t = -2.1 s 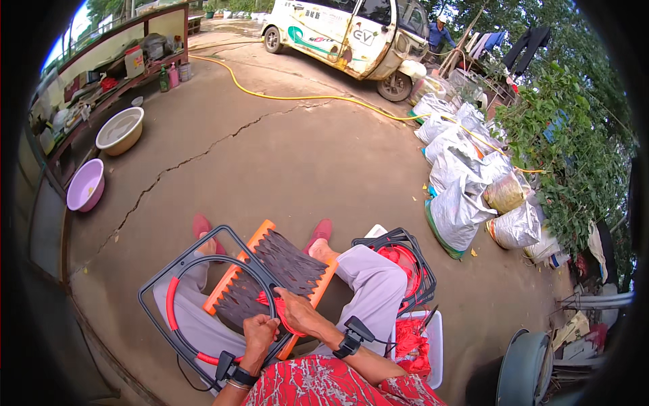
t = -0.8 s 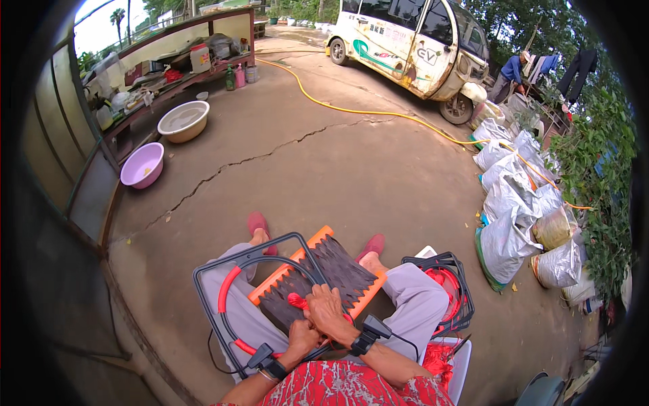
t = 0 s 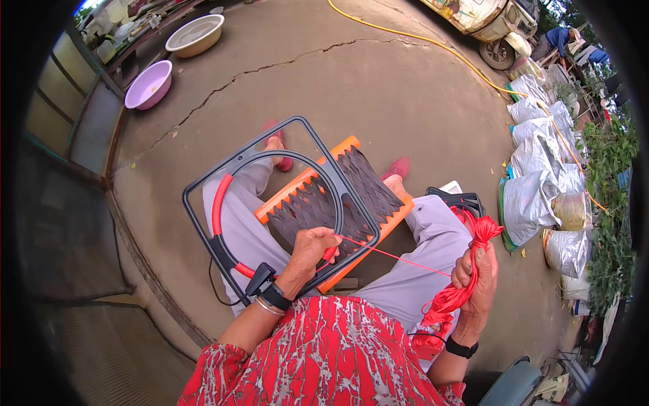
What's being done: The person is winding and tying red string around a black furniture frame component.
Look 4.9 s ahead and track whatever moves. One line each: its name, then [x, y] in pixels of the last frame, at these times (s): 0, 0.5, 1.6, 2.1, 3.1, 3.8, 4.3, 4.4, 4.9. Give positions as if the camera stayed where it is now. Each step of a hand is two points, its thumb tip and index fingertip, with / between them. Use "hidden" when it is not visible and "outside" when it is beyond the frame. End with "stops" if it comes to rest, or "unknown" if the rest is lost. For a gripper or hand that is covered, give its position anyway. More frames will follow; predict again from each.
black square frame with inner ring: [280, 211] [287, 222] [285, 231] [291, 220] [274, 225] [281, 226] [287, 219] [286, 221] [279, 226]
bundle of red string: [469, 266] [376, 247] [337, 219] [436, 283] [330, 229] [332, 215] [405, 282] [390, 277] [349, 242]
left hand: [338, 238]/[337, 238] [344, 252]/[344, 257] [346, 261]/[342, 267] [346, 247]/[346, 254] [338, 248]/[336, 255] [341, 252]/[336, 263] [343, 243]/[346, 251] [340, 245]/[343, 253] [339, 250]/[341, 257]
right hand: [480, 250]/[475, 241] [378, 256]/[386, 244] [336, 224]/[338, 216] [435, 266]/[435, 257] [347, 235]/[346, 219] [355, 197]/[350, 189] [412, 263]/[413, 260] [391, 259]/[394, 256] [349, 250]/[353, 238]

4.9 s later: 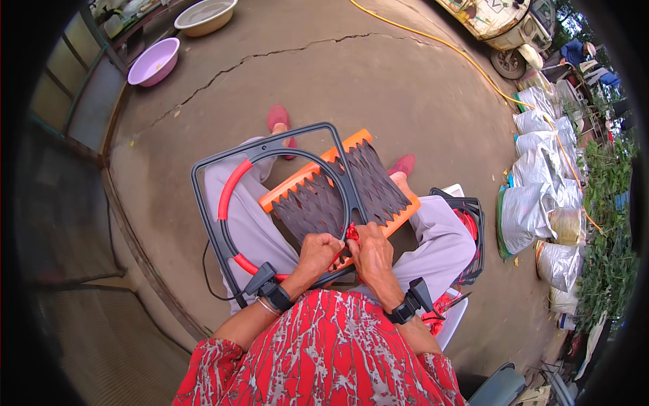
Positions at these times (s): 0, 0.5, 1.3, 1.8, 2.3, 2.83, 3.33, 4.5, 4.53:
bundle of red string: [353, 234] [345, 226] [342, 207] [394, 265] [351, 246] [341, 238] [342, 206] [363, 247] [365, 249]
right hand: [352, 243]/[358, 231] [356, 237]/[361, 211] [353, 201]/[345, 196] [393, 249]/[392, 245] [350, 242]/[352, 226] [348, 229]/[347, 209] [346, 207]/[347, 194] [348, 245]/[351, 248] [350, 248]/[353, 250]

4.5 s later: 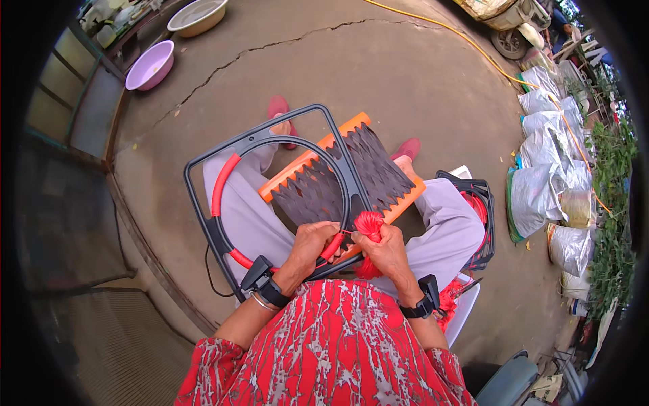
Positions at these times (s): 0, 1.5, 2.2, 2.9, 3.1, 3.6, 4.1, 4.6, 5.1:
black square frame with inner ring: [279, 200] [283, 211] [286, 214] [281, 214] [268, 210] [278, 206] [279, 211] [287, 214] [281, 208]
bundle of red string: [369, 236] [357, 224] [328, 200] [344, 230] [456, 229] [389, 222] [346, 215] [346, 224] [334, 204]
left hand: [338, 228]/[342, 234] [345, 229]/[341, 236] [339, 227]/[337, 229] [340, 229]/[336, 236] [332, 219]/[330, 221] [340, 220]/[340, 230] [341, 221]/[339, 231] [349, 234]/[343, 240] [345, 236]/[338, 242]
right hand: [354, 236]/[357, 238] [354, 221]/[360, 222] [328, 220]/[336, 202] [359, 208]/[357, 197] [453, 234]/[450, 229] [392, 223]/[393, 220] [346, 217]/[351, 211] [352, 226]/[356, 216] [337, 218]/[340, 199]

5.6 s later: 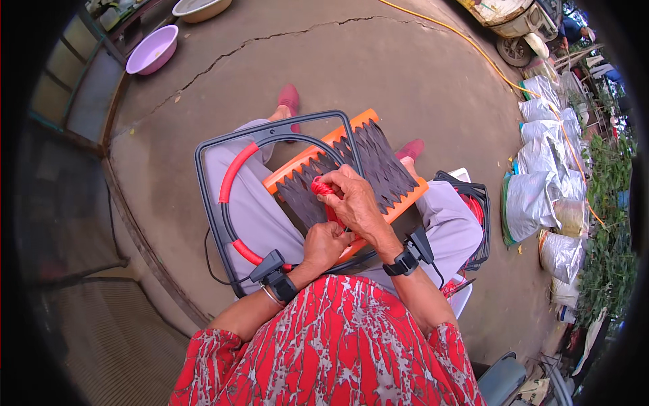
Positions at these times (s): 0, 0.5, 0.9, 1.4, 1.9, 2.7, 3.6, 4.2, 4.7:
bundle of red string: [326, 195] [322, 190] [474, 256] [403, 242] [354, 227] [345, 223] [374, 205] [410, 256] [353, 225]
left hand: [352, 237]/[343, 240] [347, 238]/[342, 240] [342, 228]/[341, 229] [342, 225]/[342, 236] [343, 233]/[341, 242] [342, 234]/[339, 242] [342, 235]/[339, 244] [341, 224]/[342, 237] [343, 230]/[341, 241]
right hand: [322, 204]/[324, 189] [321, 201]/[326, 184] [486, 234]/[473, 226] [398, 242]/[405, 228] [353, 231]/[360, 222] [349, 216]/[354, 197] [407, 184]/[397, 174] [408, 240]/[408, 236] [354, 234]/[358, 221]

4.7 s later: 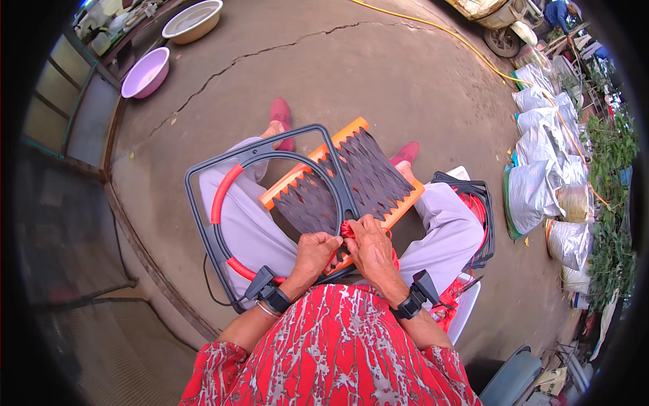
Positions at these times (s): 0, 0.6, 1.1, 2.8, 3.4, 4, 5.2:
bundle of red string: [349, 231] [345, 225] [337, 237] [353, 234] [350, 229] [331, 218] [418, 249]
right hand: [350, 240]/[354, 228] [347, 238]/[349, 219] [345, 228]/[344, 197] [354, 241]/[362, 232] [353, 237]/[356, 228] [344, 224]/[344, 194] [422, 228]/[421, 216]

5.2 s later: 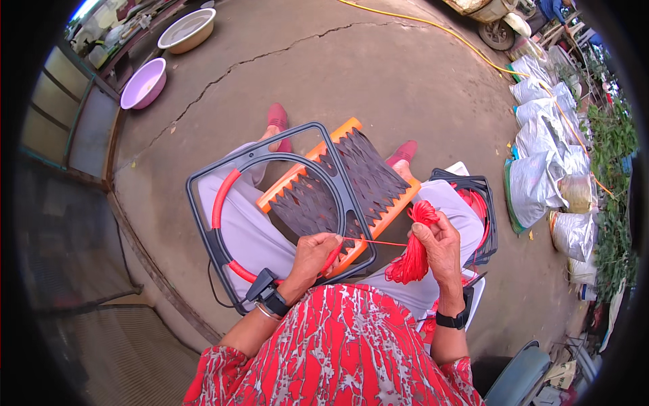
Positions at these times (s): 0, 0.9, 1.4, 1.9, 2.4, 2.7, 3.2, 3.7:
bundle of red string: [416, 247] [346, 232] [349, 233] [336, 218] [327, 217] [321, 217] [307, 223] [365, 198]
left hand: [337, 235]/[341, 246] [339, 238]/[342, 248] [338, 239]/[339, 251] [336, 240]/[338, 252] [336, 243]/[337, 257] [337, 244]/[338, 256] [337, 248]/[335, 259] [337, 242]/[337, 253]
right hand: [418, 225]/[417, 213] [347, 241]/[355, 230] [352, 240]/[354, 229] [349, 233]/[349, 208] [331, 228]/[332, 207] [327, 219]/[323, 208] [309, 232]/[308, 215] [364, 179]/[355, 165]

